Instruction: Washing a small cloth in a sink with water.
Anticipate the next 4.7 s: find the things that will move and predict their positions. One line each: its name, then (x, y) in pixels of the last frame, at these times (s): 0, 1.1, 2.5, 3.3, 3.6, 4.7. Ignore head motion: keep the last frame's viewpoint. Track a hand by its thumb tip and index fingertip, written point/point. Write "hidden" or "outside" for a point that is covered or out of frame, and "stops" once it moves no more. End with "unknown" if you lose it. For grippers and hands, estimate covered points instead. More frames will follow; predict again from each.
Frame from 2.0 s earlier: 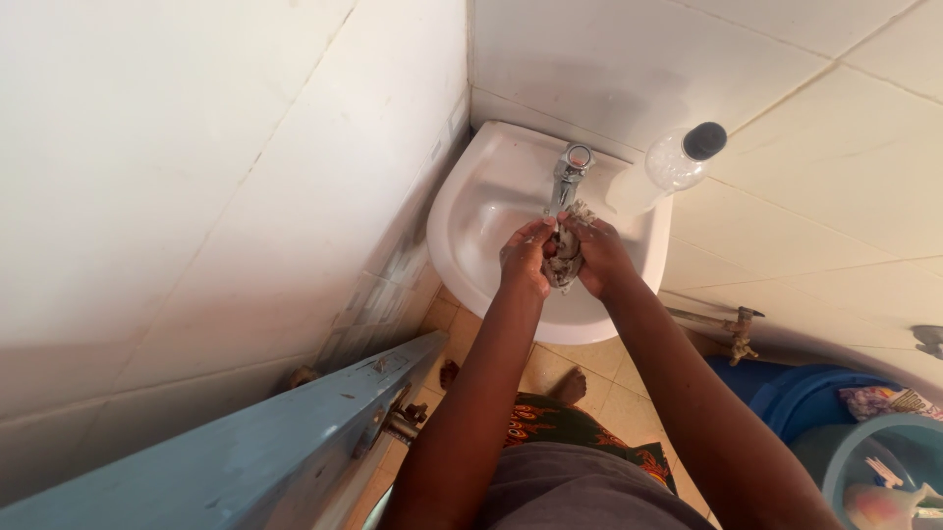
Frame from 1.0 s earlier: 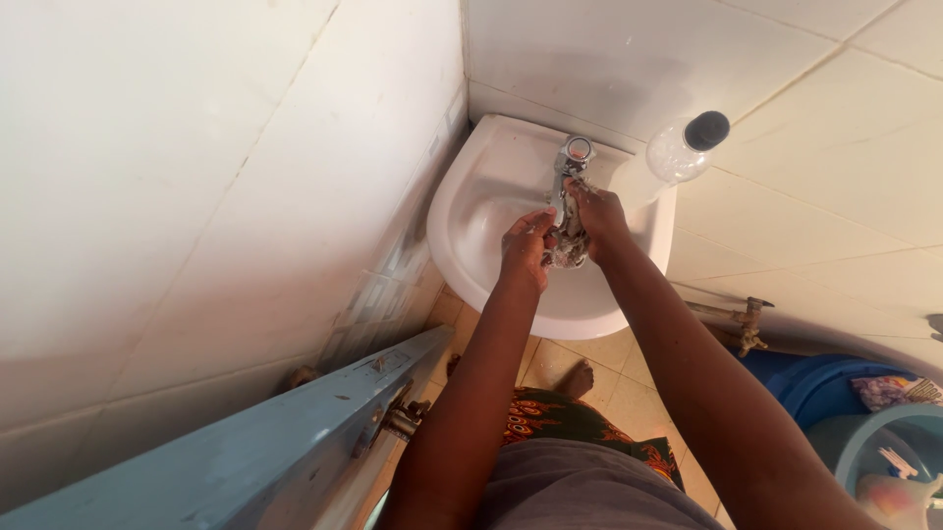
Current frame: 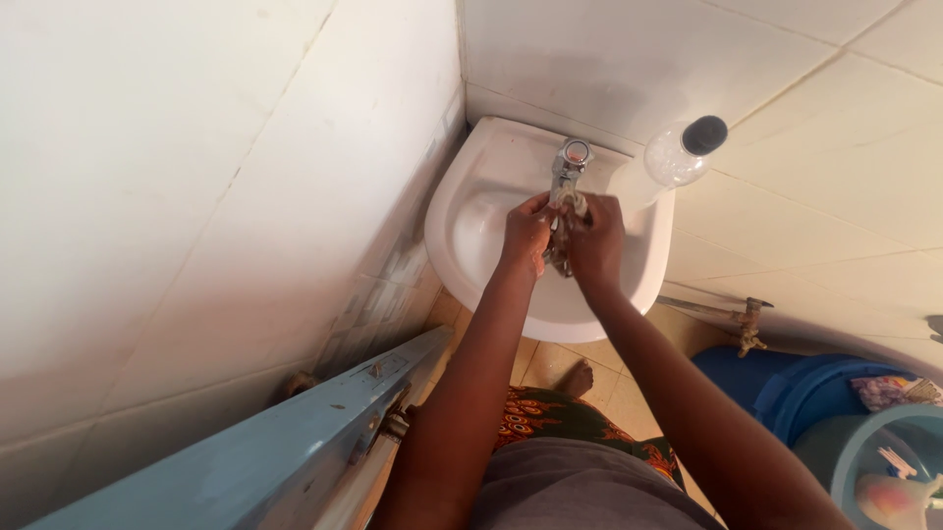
small grey-beige cloth: (563, 236) (548, 189) (565, 210) (564, 230) (561, 237) (583, 244)
left hand: (557, 202)/(562, 194) (542, 190)/(556, 184) (544, 199)/(547, 194) (552, 201)/(546, 198) stops
right hand: (566, 208)/(574, 198) (556, 195)/(556, 178) (571, 203)/(571, 190) (579, 186)/(565, 191) (579, 190)/(562, 195) (582, 223)/(587, 212)

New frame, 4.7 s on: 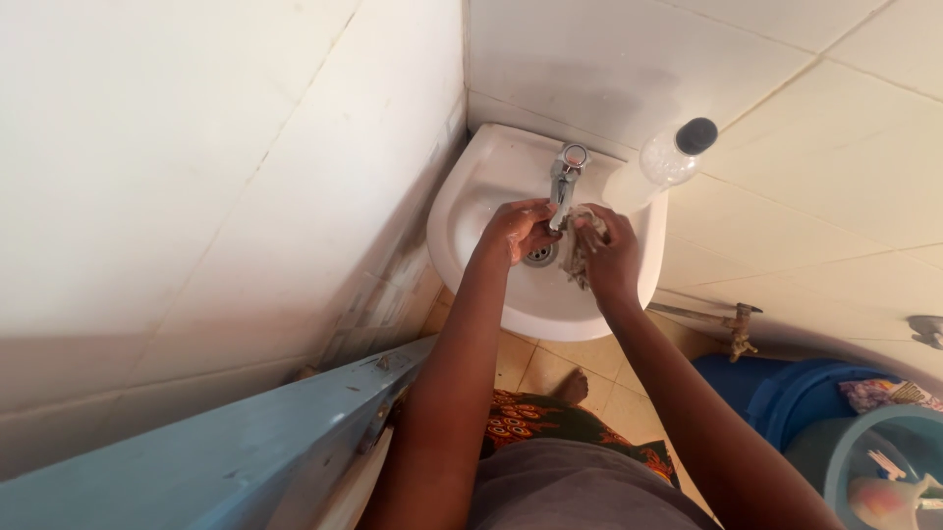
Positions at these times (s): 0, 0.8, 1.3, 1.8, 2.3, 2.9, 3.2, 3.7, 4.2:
small grey-beige cloth: (581, 240) (577, 222) (565, 240) (563, 229) (561, 228) (563, 205) (564, 177) (564, 174) (547, 195)
left hand: (550, 205)/(557, 205) (559, 215)/(569, 203) (565, 200)/(577, 203) (565, 175)/(562, 198) (552, 173)/(566, 194) (546, 176)/(556, 192) (540, 167)/(556, 192) (545, 172)/(563, 186) (546, 183)/(567, 184)
right hand: (579, 220)/(584, 210) (571, 197)/(587, 196) (571, 235)/(574, 206) (578, 226)/(581, 196) (570, 207)/(568, 187) (566, 179)/(573, 186) (558, 172)/(574, 178) (568, 168)/(576, 173) (560, 207)/(548, 184)

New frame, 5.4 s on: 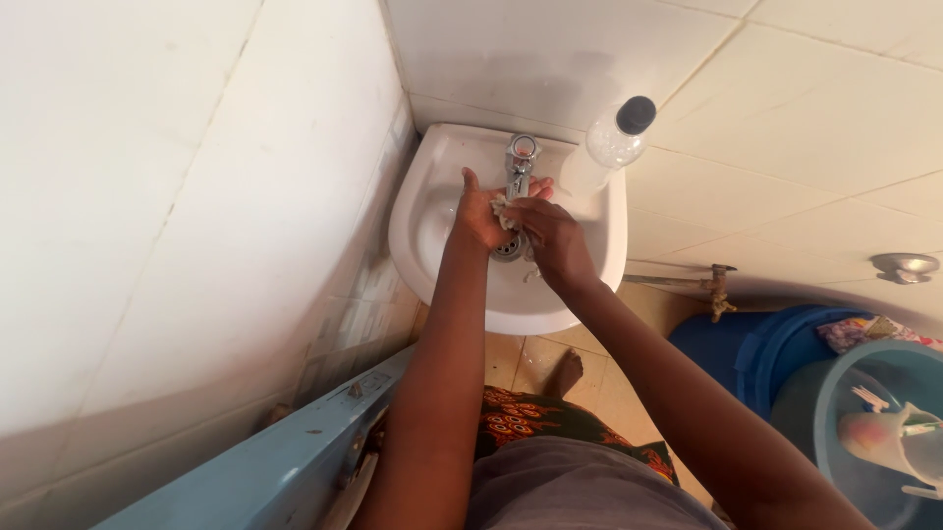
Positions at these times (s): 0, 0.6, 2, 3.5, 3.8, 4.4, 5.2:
small grey-beige cloth: (508, 221) (515, 230) (511, 228) (521, 247) (522, 250) (522, 269) (530, 259)
left hand: (458, 167)/(541, 180) (456, 169)/(534, 182) (456, 169)/(535, 184) (461, 173)/(534, 181) (460, 176)/(527, 183) (488, 182)/(510, 189) (538, 240)/(531, 249)
right hand: (525, 230)/(509, 210) (519, 218)/(527, 186) (511, 225)/(504, 209) (538, 213)/(530, 217) (524, 234)/(523, 229) (523, 259)/(524, 251) (561, 231)/(554, 235)

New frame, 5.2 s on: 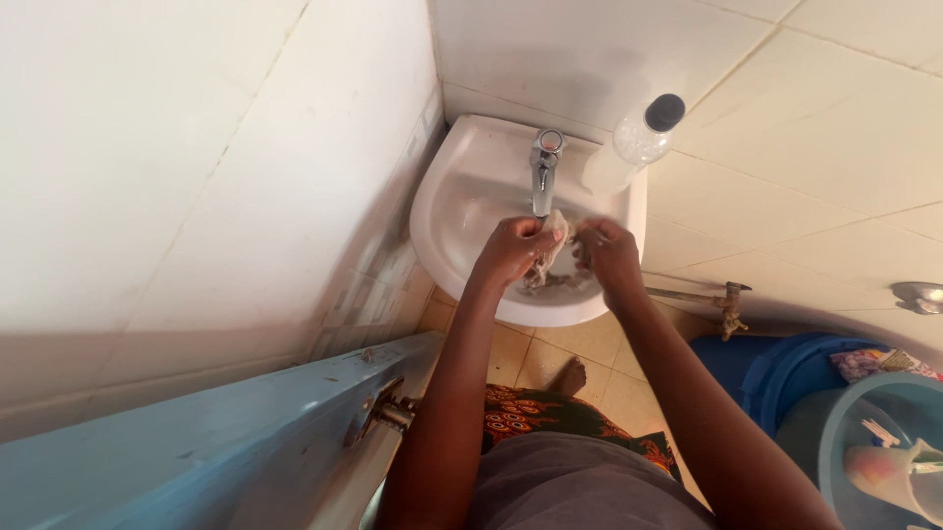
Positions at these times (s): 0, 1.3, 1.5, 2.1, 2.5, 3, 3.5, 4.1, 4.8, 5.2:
small grey-beige cloth: (551, 253) (511, 215) (514, 206) (519, 198) (519, 210) (517, 213) (505, 216) stops
left hand: (561, 233)/(553, 243) (514, 154)/(516, 150) (515, 149)/(519, 139) (517, 144)/(520, 143) (524, 154)/(529, 151) (522, 140)/(524, 139) (481, 134)/(483, 130) (475, 138)/(480, 134) (471, 163)/(470, 155) (484, 135)/(486, 125)
right hand: (583, 227)/(576, 232) (529, 206)/(556, 197) stops

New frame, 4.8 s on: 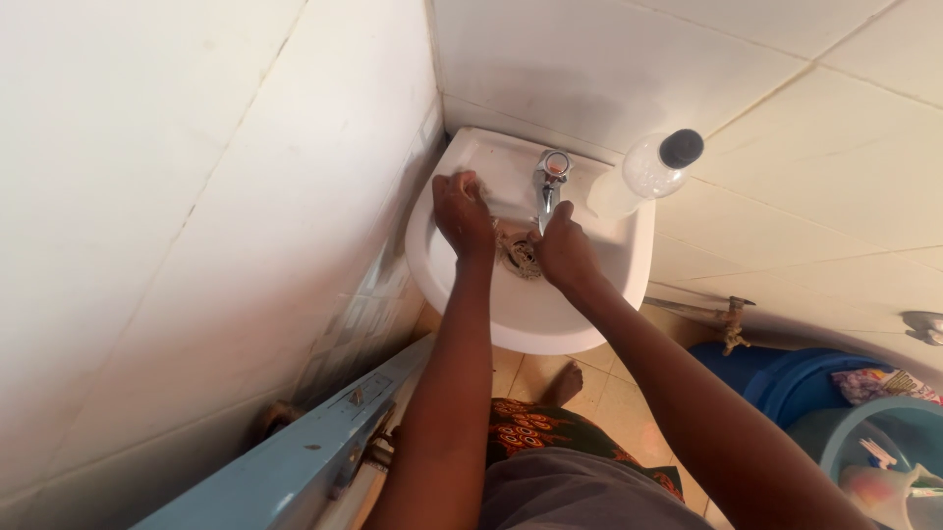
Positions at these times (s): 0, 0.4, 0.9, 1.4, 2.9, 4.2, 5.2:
small grey-beige cloth: (501, 238) (507, 240) (518, 236) (548, 191) (577, 122) (531, 159) (528, 203)
left hand: (472, 184)/(471, 175) (487, 155)/(489, 145) (527, 172)/(526, 165) (563, 180)/(561, 167) (592, 105)/(583, 115) (527, 173)/(520, 145) (528, 201)/(522, 203)
right hand: (532, 232)/(559, 220) (533, 231)/(561, 221) (533, 230)/(559, 220) (533, 232)/(559, 222) (551, 236)/(557, 230) (533, 232)/(559, 219) (536, 233)/(561, 221)

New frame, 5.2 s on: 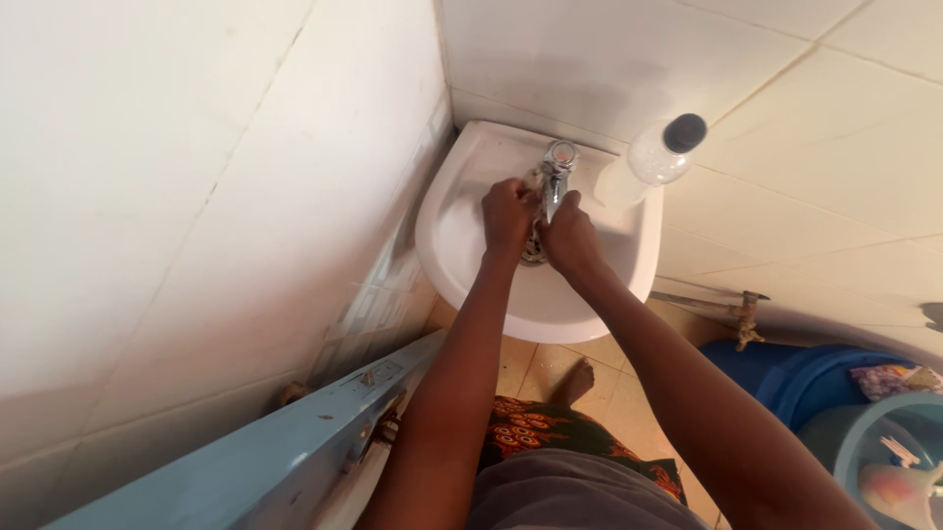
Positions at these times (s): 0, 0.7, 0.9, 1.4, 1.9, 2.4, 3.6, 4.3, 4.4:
small grey-beige cloth: (532, 191) (554, 259) (577, 231) (560, 238) (537, 257) (534, 247) (532, 165) (532, 189) (535, 192)
left hand: (532, 190)/(526, 192) (543, 206)/(544, 210) (570, 208)/(542, 187) (550, 194)/(530, 175) (541, 203)/(535, 180) (551, 201)/(549, 163) (537, 182)/(531, 186) (551, 189)/(548, 179) (549, 187)/(549, 177)
right hand: (540, 221)/(565, 209) (580, 239)/(583, 225) (562, 236)/(588, 205) (576, 231)/(582, 206) (546, 230)/(573, 186) (554, 225)/(571, 185) (544, 146)/(540, 134) (552, 197)/(540, 179) (563, 208)/(551, 181)

